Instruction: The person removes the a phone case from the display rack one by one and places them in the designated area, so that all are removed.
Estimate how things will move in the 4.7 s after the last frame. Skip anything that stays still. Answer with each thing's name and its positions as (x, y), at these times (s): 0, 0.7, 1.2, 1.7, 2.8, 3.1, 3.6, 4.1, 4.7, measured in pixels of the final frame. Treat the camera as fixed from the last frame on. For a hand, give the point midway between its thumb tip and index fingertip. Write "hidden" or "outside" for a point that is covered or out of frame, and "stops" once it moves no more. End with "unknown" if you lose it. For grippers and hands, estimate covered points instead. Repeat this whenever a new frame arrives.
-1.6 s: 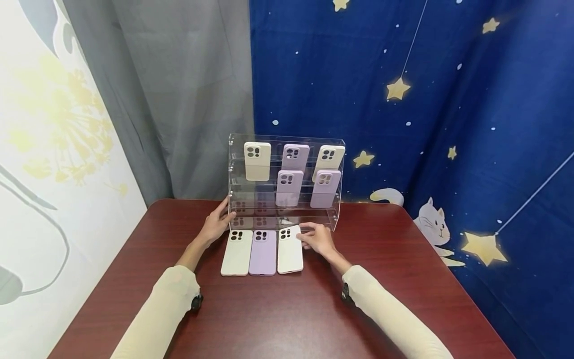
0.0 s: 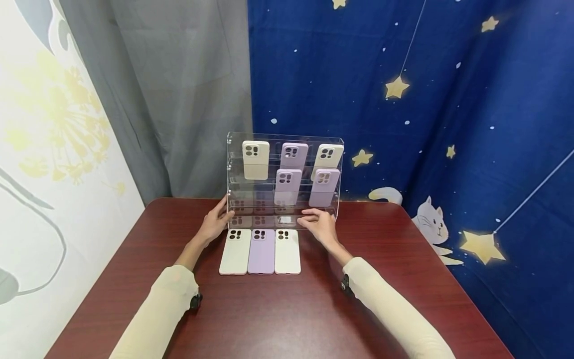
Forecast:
lavender phone case: (287, 186) (287, 186) (287, 186) (287, 186) (285, 186) (286, 183) (287, 178) (292, 182) (299, 195)
right hand: (295, 216) (296, 200) (297, 191) (296, 184) (292, 179) (293, 176) (296, 171) (301, 174) (308, 185)

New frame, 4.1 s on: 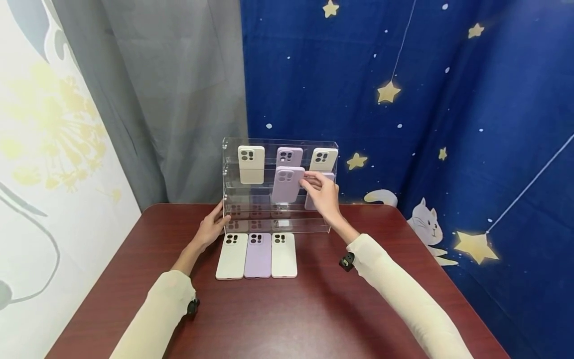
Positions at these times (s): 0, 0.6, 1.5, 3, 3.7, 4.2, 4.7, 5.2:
lavender phone case: (287, 185) (294, 198) (302, 219) (309, 244) (307, 253) stops
right hand: (296, 177) (303, 188) (312, 203) (314, 227) (311, 237) (311, 239) (312, 236) (315, 228)

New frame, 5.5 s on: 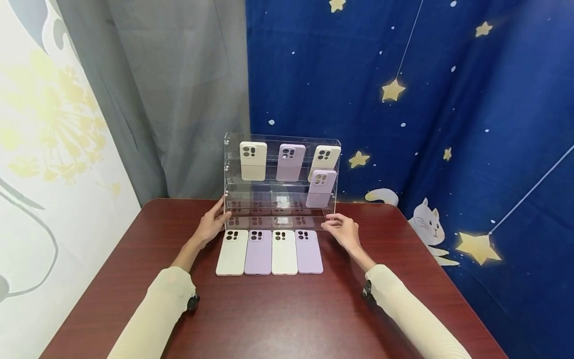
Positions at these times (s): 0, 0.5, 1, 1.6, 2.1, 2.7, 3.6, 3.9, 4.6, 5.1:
lavender phone case: (321, 188) (321, 188) (321, 188) (321, 188) (321, 189) (320, 189) (306, 182) (300, 180) (281, 192) (267, 215)
right hand: (319, 221) (322, 210) (325, 197) (328, 187) (327, 184) (327, 184) (312, 178) (306, 176) (290, 186) (275, 202)

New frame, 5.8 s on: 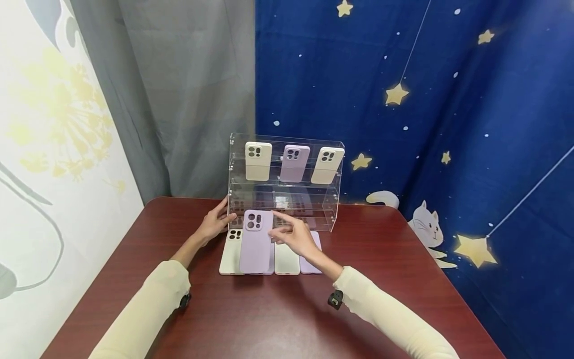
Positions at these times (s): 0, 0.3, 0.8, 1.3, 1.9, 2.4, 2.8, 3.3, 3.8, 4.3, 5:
lavender phone case: (256, 241) (247, 255) (235, 273) (230, 292) (228, 305) stops
right hand: (264, 223) (256, 235) (244, 252) (238, 269) (236, 283) (238, 284) (240, 277) (252, 241) (259, 210) (266, 182) (271, 160)

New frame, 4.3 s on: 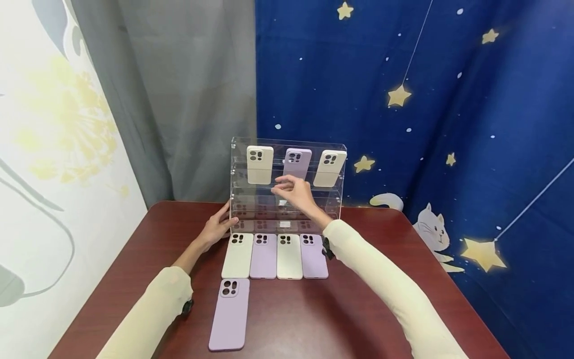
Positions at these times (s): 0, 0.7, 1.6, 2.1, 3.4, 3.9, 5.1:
cream phone case: (259, 165) (259, 165) (260, 165) (258, 162) (264, 157) (259, 179) (261, 241)
right hand: (268, 185) (273, 164) (266, 156) (264, 153) (275, 148) (270, 170) (271, 227)

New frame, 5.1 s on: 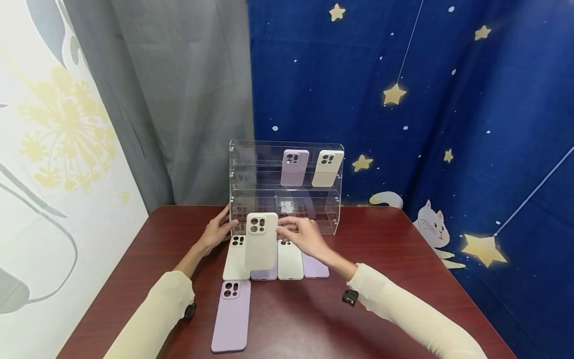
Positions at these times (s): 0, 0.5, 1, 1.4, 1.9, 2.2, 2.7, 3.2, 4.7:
cream phone case: (261, 241) (263, 263) (265, 277) (265, 291) (263, 304) (263, 306) (264, 308) (263, 313) (264, 313)
right hand: (269, 228) (272, 248) (273, 260) (272, 271) (270, 279) (271, 282) (271, 285) (272, 288) (287, 232)

